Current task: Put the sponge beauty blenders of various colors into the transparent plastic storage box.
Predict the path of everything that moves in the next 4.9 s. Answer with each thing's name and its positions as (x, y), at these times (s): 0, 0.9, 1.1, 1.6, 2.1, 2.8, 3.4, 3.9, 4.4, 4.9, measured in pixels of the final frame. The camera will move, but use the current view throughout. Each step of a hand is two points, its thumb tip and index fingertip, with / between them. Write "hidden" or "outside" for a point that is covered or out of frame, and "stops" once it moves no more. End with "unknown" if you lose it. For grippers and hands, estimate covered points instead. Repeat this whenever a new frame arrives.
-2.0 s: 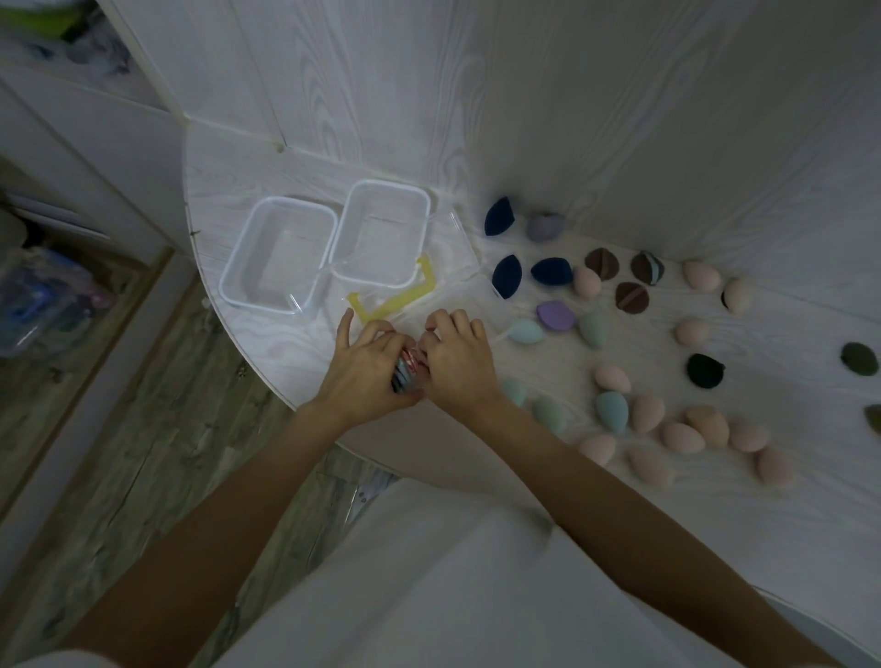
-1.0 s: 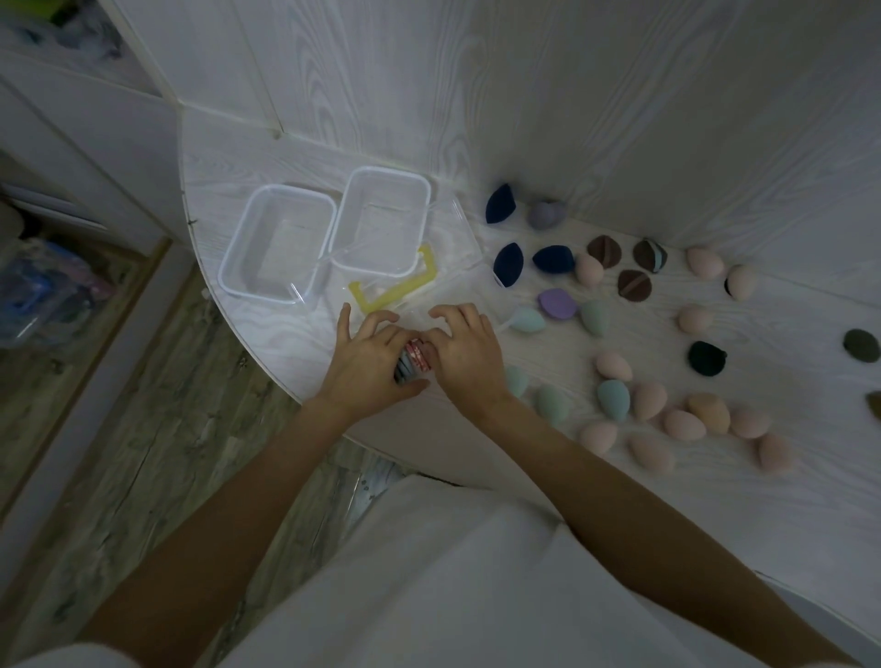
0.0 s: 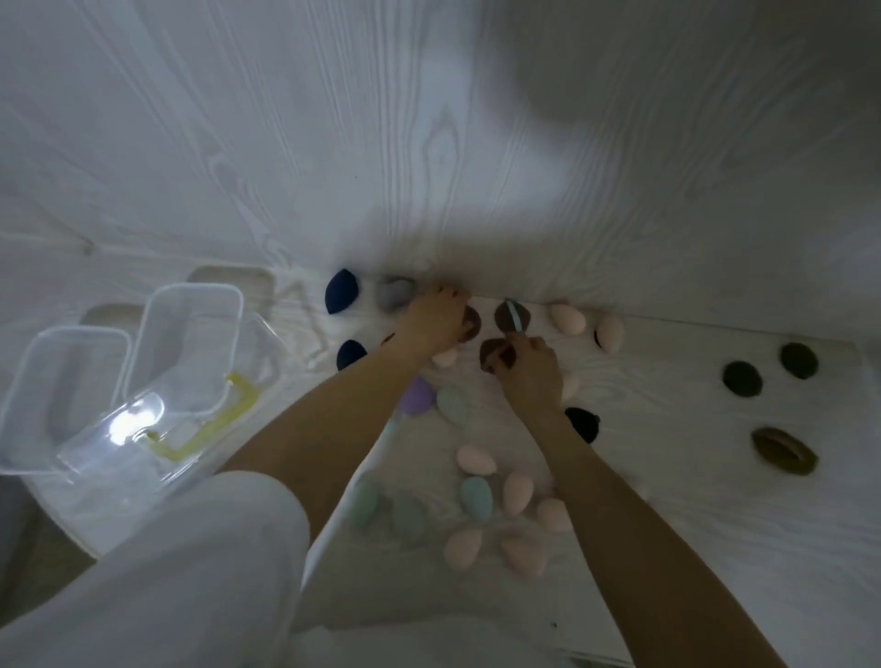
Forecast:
brown flat makeup puff: (465, 324) (287, 463) (241, 485) (250, 479) (250, 482) hidden hidden hidden hidden hidden
brown flat makeup puff: (497, 355) (382, 447) (307, 475) (273, 455) (273, 468) hidden hidden hidden hidden hidden
brown puff with blue ribbon: (512, 317) (512, 317) (512, 317) (512, 317) (512, 317) (512, 317) (508, 340) (506, 348) (310, 407) (304, 424)
left hand: (462, 315)/(460, 292) (276, 461)/(285, 447) (228, 483)/(244, 473) (241, 485)/(256, 470) (244, 477)/(255, 460) (308, 475)/(300, 457) (328, 454)/(314, 435) (320, 462)/(319, 429) (313, 462)/(309, 430) (311, 464)/(298, 432)
right hand: (499, 352)/(506, 344) (384, 448)/(381, 426) (310, 483)/(301, 463) (279, 460)/(276, 439) (280, 468)/(282, 473) (468, 372)/(467, 355) (502, 354)/(502, 339) (496, 363)/(506, 340) (309, 409)/(310, 395) (308, 412)/(314, 422)

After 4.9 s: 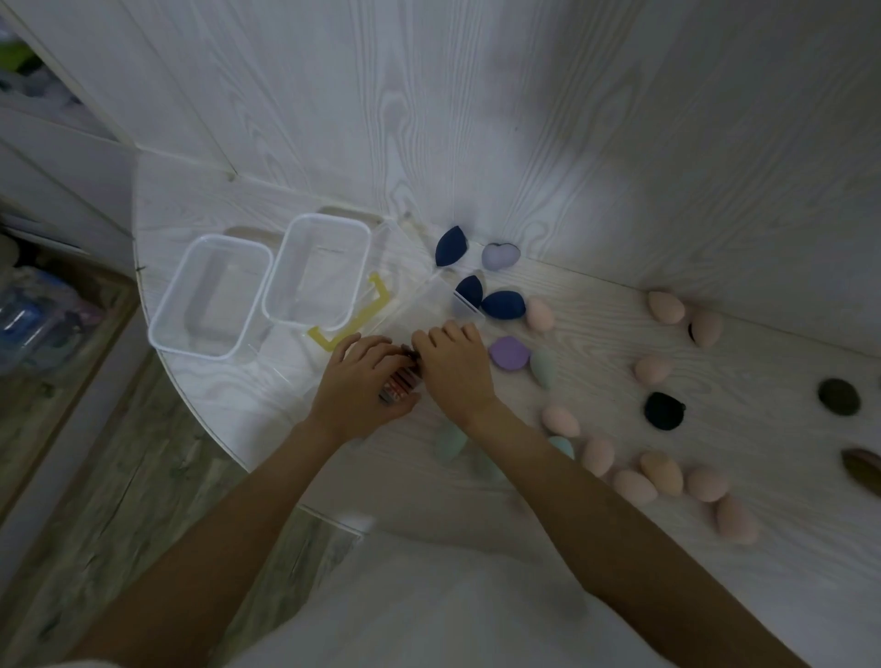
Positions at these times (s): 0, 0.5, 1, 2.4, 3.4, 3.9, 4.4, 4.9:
olive flat makeup puff: hidden hidden hidden outside (767, 482) (426, 326) (427, 338) hidden
olive flat makeup puff: (863, 470) (863, 470) (863, 470) (863, 470) (772, 484) (522, 371) (479, 341) (423, 315)
left hand: (417, 392)/(406, 363) (413, 387)/(406, 351) (410, 369)/(411, 351) (852, 473)/(854, 450) (744, 482)/(749, 461) (413, 326)/(421, 312) (423, 332)/(424, 334) (407, 353)/(409, 357)
right hand: (422, 344)/(426, 354) (425, 347)/(432, 355) (429, 344)/(435, 348) outside (787, 497)/(794, 477) (534, 380)/(533, 361) (493, 350)/(497, 340) (431, 322)/(438, 317)

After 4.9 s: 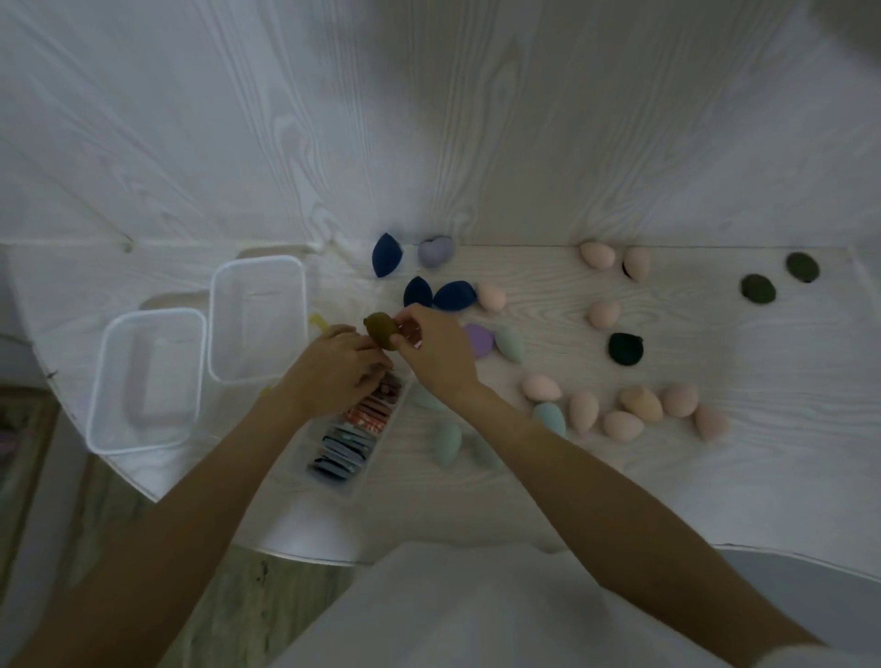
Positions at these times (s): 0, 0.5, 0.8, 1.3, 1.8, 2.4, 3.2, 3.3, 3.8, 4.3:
olive flat makeup puff: (383, 329) (393, 353) (391, 357) (392, 358) (392, 358) (392, 358) (392, 358) (392, 358) (392, 358) hidden
purple flat makeup puff: (478, 340) (478, 340) (478, 340) (468, 340) (388, 334) (399, 348) stops
dark teal flat makeup puff: (625, 348) (625, 348) (625, 348) (625, 348) (625, 348) (625, 348) (625, 348) (629, 353) (643, 354) (509, 339)
green round makeup puff: (757, 288) (757, 288) (757, 288) (757, 288) (757, 288) (757, 288) (757, 288) (757, 288) (776, 303) (592, 351)
left hand: (379, 372)/(381, 375) (371, 360)/(379, 359) (372, 358)/(378, 356) (373, 357)/(373, 359) (370, 357)/(372, 358) (374, 351)/(385, 343) (625, 350)/(642, 328) (622, 351)/(637, 329) (647, 358)/(647, 349) (508, 344)/(504, 331)
right hand: (392, 334)/(397, 327) (401, 357)/(406, 362) (394, 349)/(398, 351) (463, 363)/(478, 330) (393, 328)/(403, 336) (404, 328)/(405, 325) (788, 342)/(780, 317) (780, 320)/(771, 296) (782, 310)/(771, 294) (598, 355)/(586, 338)

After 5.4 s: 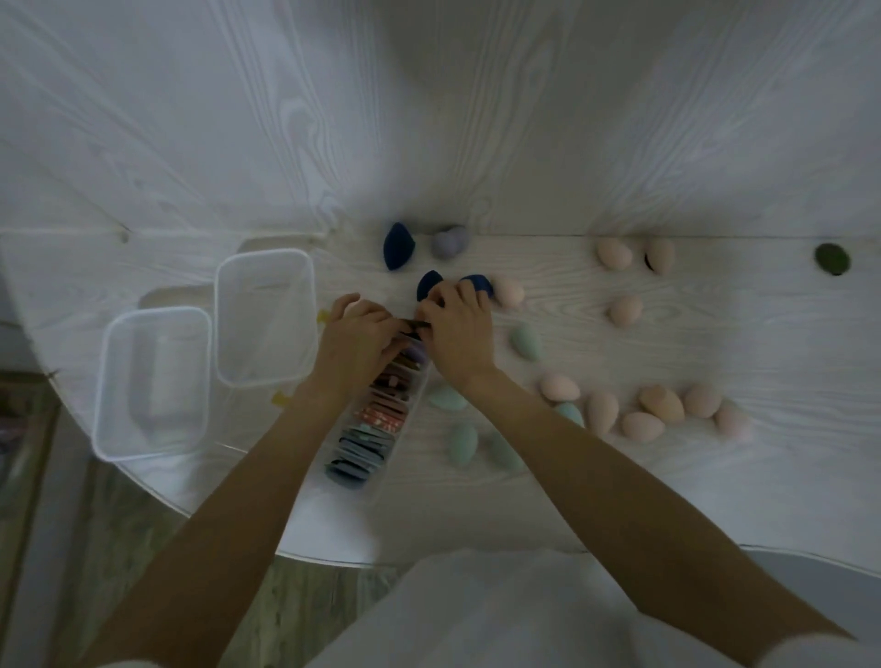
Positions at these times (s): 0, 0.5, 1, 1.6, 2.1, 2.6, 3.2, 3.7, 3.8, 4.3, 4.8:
green round makeup puff: (831, 259) (831, 259) (831, 259) (831, 259) (806, 285) (724, 348) (479, 313) (408, 316) (414, 327) (410, 324) (404, 328)
left hand: (403, 337)/(399, 338) (402, 341)/(399, 337) (544, 333)/(544, 323) (743, 351)/(720, 302) (725, 355)/(705, 309) (648, 372)/(635, 349) (408, 339)/(408, 320) (397, 340)/(395, 334) (398, 341)/(396, 334) (388, 333)/(391, 319) (278, 345)/(257, 323)
right hand: (425, 330)/(428, 330) (422, 325)/(423, 330) (603, 347)/(587, 341) (852, 313)/(850, 285) (804, 299)/(793, 284) (733, 355)/(719, 322) (491, 319)/(491, 305) (424, 323)/(428, 320) (432, 332)/(433, 331) (424, 324)/(429, 323) (401, 373)/(406, 308)

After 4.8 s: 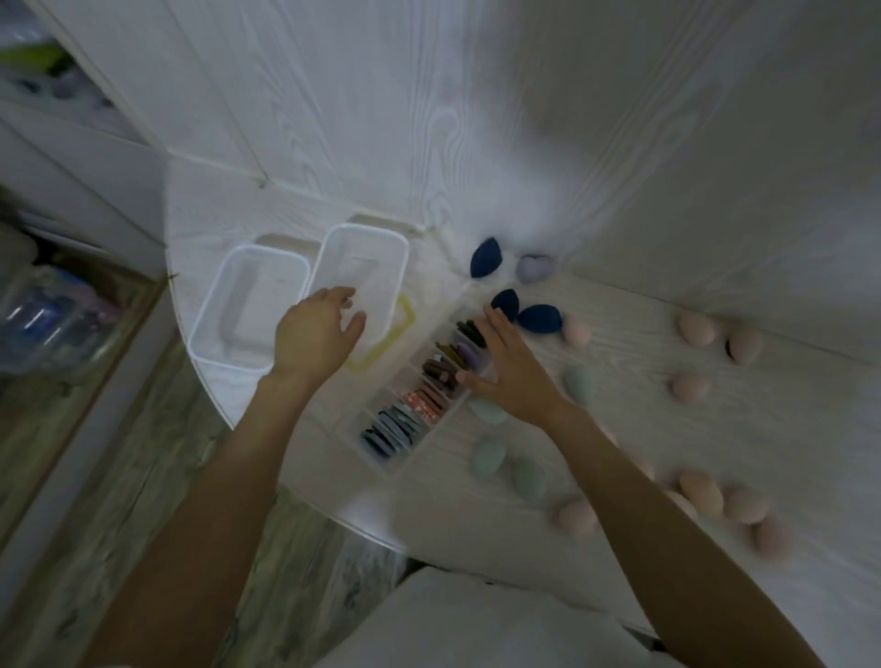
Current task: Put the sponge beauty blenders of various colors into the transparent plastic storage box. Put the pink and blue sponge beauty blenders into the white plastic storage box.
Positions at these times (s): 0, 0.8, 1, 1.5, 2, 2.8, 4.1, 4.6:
clear storage box with yellow handle: (427, 390) (431, 383) (433, 376) (427, 379) (436, 337) (439, 334) (371, 300) (371, 300)
clear plastic container: (361, 278) (361, 278) (361, 278) (361, 278) (361, 278) (361, 278) (417, 488) (424, 480)
clear lid with white rim: (358, 273) (358, 273) (358, 273) (358, 273) (358, 273) (358, 273) (416, 485) (422, 479)
left hand: (361, 308)/(349, 285) (461, 426)/(435, 364) (456, 422)/(433, 362) (443, 440)/(412, 370) (404, 331)/(391, 302) (407, 294)/(365, 223) (370, 499)/(345, 469) (385, 491)/(358, 487)
right hand: (457, 369)/(479, 313) (485, 392)/(480, 340) (484, 390)/(479, 339) (476, 369)/(463, 334) (425, 361)/(431, 318) (422, 374)/(440, 320) (430, 455)/(432, 408) (425, 571)/(431, 473)

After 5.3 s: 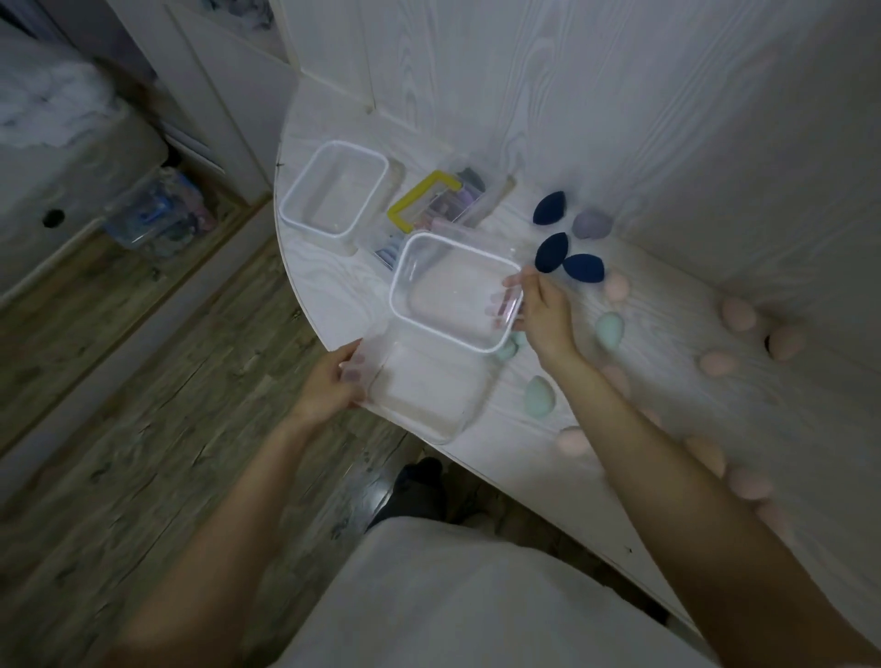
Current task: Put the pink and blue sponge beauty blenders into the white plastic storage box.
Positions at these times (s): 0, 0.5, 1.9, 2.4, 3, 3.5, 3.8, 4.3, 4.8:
clear plastic container: (424, 380) (428, 331) (478, 306) (463, 310) stops
clear lid with white rim: (456, 291) (413, 243) (438, 223) stops
pink egg-shaped sponge: (574, 441) (574, 441) (566, 397) (443, 324) (429, 341) (433, 342) stops
pink egg-shaped sponge: (617, 379) (617, 379) (617, 379) (617, 379) (617, 379) (617, 379) (617, 379) (620, 386) (631, 354)
pink slant-cut sponge: hidden hidden hidden hidden hidden hidden hidden (649, 477) (686, 431)
left hand: (359, 383)/(366, 341) (392, 358)/(366, 323) (426, 359)/(435, 351) (425, 357)/(399, 309) (425, 357)/(399, 311) (417, 355)/(397, 309) (424, 332)/(419, 308) (607, 387)/(623, 378) (622, 356)/(652, 332)
right hand: (529, 271)/(506, 288) (488, 228)/(479, 227) (562, 402)/(569, 382) (439, 337)/(433, 314) (431, 342)/(425, 327) (456, 329)/(429, 322) (477, 317)/(462, 311) (618, 487)/(636, 461) (654, 438)/(675, 415)

